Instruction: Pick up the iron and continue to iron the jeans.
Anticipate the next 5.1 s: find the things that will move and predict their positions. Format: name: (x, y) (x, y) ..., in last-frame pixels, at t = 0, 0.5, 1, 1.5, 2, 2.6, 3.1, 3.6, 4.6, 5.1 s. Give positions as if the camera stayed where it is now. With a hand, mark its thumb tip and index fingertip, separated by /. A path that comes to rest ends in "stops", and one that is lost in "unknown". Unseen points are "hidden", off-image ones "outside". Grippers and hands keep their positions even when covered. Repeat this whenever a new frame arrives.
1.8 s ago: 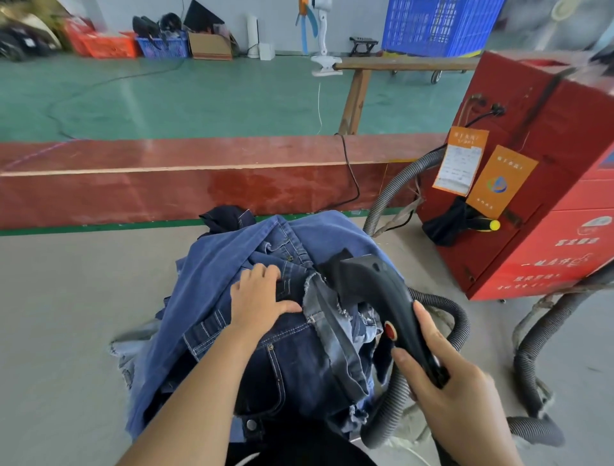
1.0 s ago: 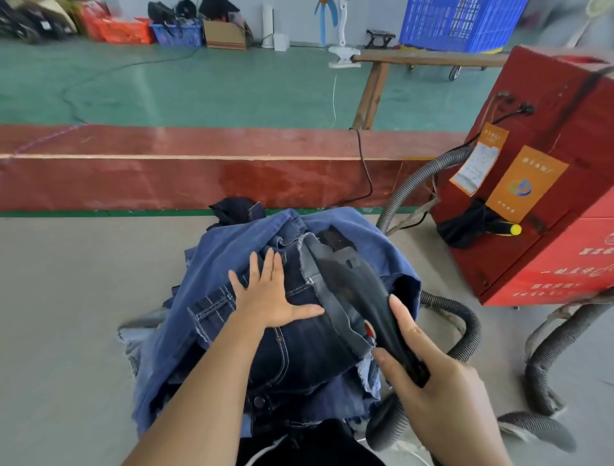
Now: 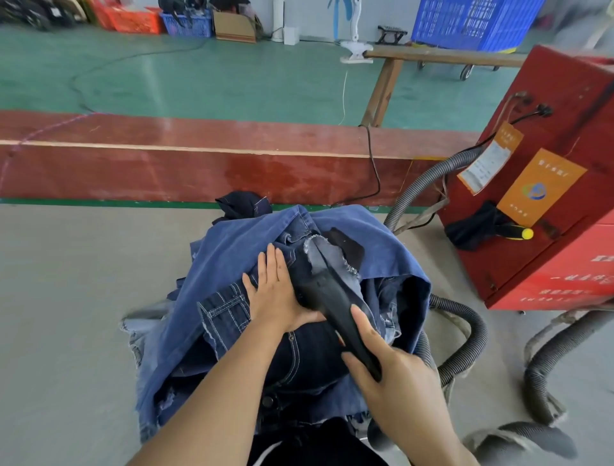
black handheld steam iron with hose: (336, 303) (350, 316) (338, 291) (322, 270) (326, 291) (334, 300) (354, 318) (320, 275) (445, 276) (427, 280)
dark denim shorts with frayed cuffs: (296, 336) (296, 336) (296, 336) (296, 336) (296, 336) (296, 336) (296, 336) (296, 336) (305, 306) (309, 306)
left hand: (328, 315)/(273, 248) (328, 315)/(274, 249) (331, 313)/(276, 249) (327, 311)/(275, 250) (327, 314)/(275, 250) (329, 313)/(275, 250) (329, 315)/(276, 250) (329, 313)/(276, 250) (292, 230)/(287, 227) (352, 248)/(321, 237)
right hand: (339, 350)/(356, 298) (352, 365)/(371, 312) (342, 334)/(353, 278) (324, 301)/(331, 252) (333, 326)/(339, 276) (339, 337)/(349, 285) (362, 370)/(371, 313) (328, 305)/(334, 255) (430, 326)/(471, 274) (413, 331)/(452, 281)

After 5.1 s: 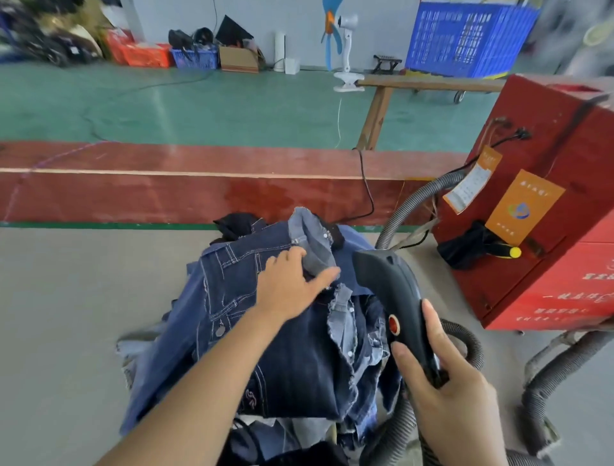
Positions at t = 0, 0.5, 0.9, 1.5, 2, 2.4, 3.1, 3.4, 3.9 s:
black handheld steam iron with hose: (399, 301) (413, 296) (401, 303) (370, 315) (407, 300) (402, 299) (364, 306) (366, 316) (374, 307)
dark denim shorts with frayed cuffs: (288, 327) (288, 327) (281, 336) (276, 336) (286, 311) (289, 329) (287, 326) (294, 333) (293, 330)
left hand: (335, 269)/(307, 258) (296, 262)/(278, 276) (301, 278)/(288, 273) (297, 290)/(307, 276) (311, 252)/(316, 209) (310, 265)/(307, 245) (315, 283)/(310, 284) (322, 298)/(323, 267) (313, 288)/(311, 267)
right hand: (387, 351)/(421, 302) (400, 347)/(436, 300) (385, 355)/(423, 308) (362, 373)/(388, 318) (393, 354)/(427, 306) (389, 358)/(422, 302) (359, 361)/(381, 311) (360, 370)/(388, 315) (366, 359)/(393, 310)

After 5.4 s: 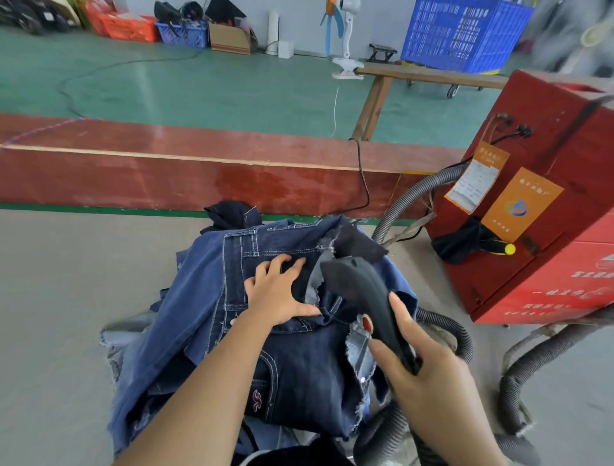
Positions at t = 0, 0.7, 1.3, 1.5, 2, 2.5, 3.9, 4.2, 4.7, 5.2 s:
black handheld steam iron with hose: (371, 300) (391, 276) (473, 242) (461, 254) (377, 308) (345, 317) (338, 291) (362, 314) (430, 299) (398, 270)
left hand: (321, 307)/(303, 253) (320, 309)/(314, 255) (319, 309)/(333, 262) (321, 308)/(332, 272) (318, 308)/(320, 258) (319, 311)/(318, 257) (322, 309)/(307, 249) (323, 310)/(308, 250) (315, 267)/(308, 250) (338, 266)/(313, 241)
right hand: (366, 344)/(388, 297) (387, 312)/(405, 265) (468, 269)/(502, 224) (449, 297)/(489, 241) (372, 364)/(392, 307) (346, 353)/(369, 308) (334, 325)/(344, 277) (361, 357)/(381, 305) (419, 348)/(442, 297) (386, 313)/(418, 265)

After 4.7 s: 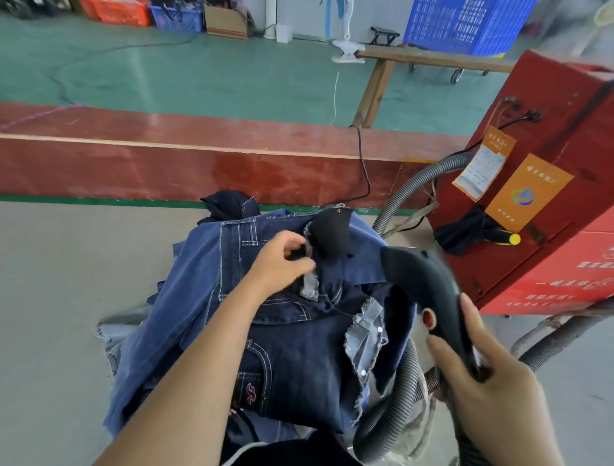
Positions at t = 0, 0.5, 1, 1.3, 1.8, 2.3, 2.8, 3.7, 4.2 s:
black handheld steam iron with hose: (434, 293) (401, 263) (386, 276) (387, 261) (414, 306) (446, 281) (438, 285) (409, 247) (390, 204)
left hand: (313, 260)/(306, 242) (337, 258)/(311, 232) (323, 264)/(327, 250) (324, 273)/(332, 252) (302, 262)/(306, 248) (320, 242)/(291, 227) (240, 236)/(231, 248) (229, 232)/(204, 242) (253, 229)/(243, 243)
right hand: (422, 344)/(447, 291) (388, 309)/(422, 257) (377, 325)/(405, 276) (378, 294)/(398, 247) (407, 357)/(426, 302) (429, 337)/(469, 291) (418, 341)/(461, 291) (396, 290)/(428, 240) (381, 227)/(405, 195)

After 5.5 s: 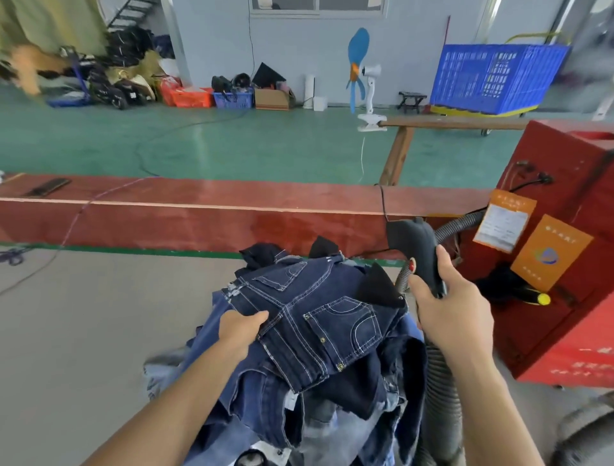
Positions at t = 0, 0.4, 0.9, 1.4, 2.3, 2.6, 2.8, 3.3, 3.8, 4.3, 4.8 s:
black handheld steam iron with hose: (420, 253) (419, 251) (424, 248) (389, 256) (321, 323) (312, 323) (314, 290) (310, 331) (292, 325) (310, 323) (312, 295)
dark denim shorts with frayed cuffs: (309, 312) (321, 307) (317, 317) (307, 327) stops
left hand: (266, 312)/(257, 324) (315, 297)/(318, 302) (286, 291)/(279, 289) (283, 290)/(249, 257) (305, 342)/(267, 295) (306, 341)/(268, 296) (304, 340)/(267, 295) (301, 347)/(268, 295) (305, 350)/(266, 296) (304, 347)/(255, 300) (304, 348)/(252, 302)
right hand: (409, 271)/(435, 243) (409, 271)/(436, 241) (416, 270)/(442, 240) (383, 279)/(403, 242) (329, 342)/(323, 293) (320, 343)/(311, 296) (314, 322)/(320, 275) (325, 347)/(311, 306) (300, 339)/(299, 301) (314, 341)/(313, 297) (316, 319)/(317, 280)

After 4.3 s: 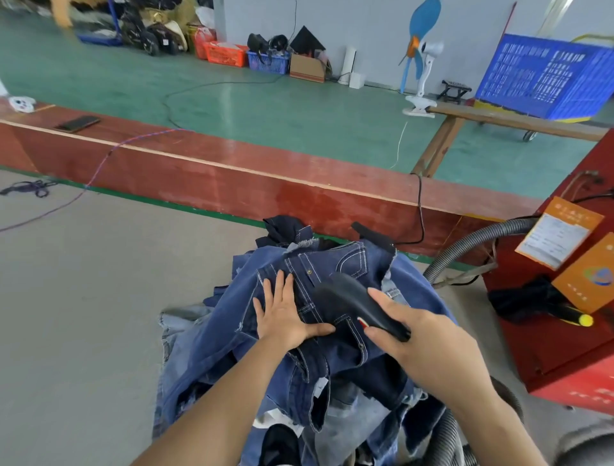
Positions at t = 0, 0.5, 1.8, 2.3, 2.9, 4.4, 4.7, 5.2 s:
black handheld steam iron with hose: (360, 304) (368, 275) (504, 241) (514, 248) (466, 250) (373, 258) (398, 255) (513, 231)
dark denim shorts with frayed cuffs: (331, 307) (331, 307) (340, 274) (340, 334) (336, 336) (337, 333) (338, 329) (360, 263)
left hand: (334, 326)/(287, 270) (337, 327)/(284, 272) (388, 274)/(384, 258) (286, 304)/(302, 310) (266, 338)/(268, 334) (251, 280)/(267, 283) (269, 301)/(265, 275) (307, 209)/(315, 210)
right hand: (364, 323)/(365, 277) (370, 301)/(375, 260) (498, 267)/(527, 242) (508, 266)/(534, 244) (466, 270)/(484, 242) (378, 278)/(385, 243) (398, 272)/(408, 240) (509, 249)/(544, 229)

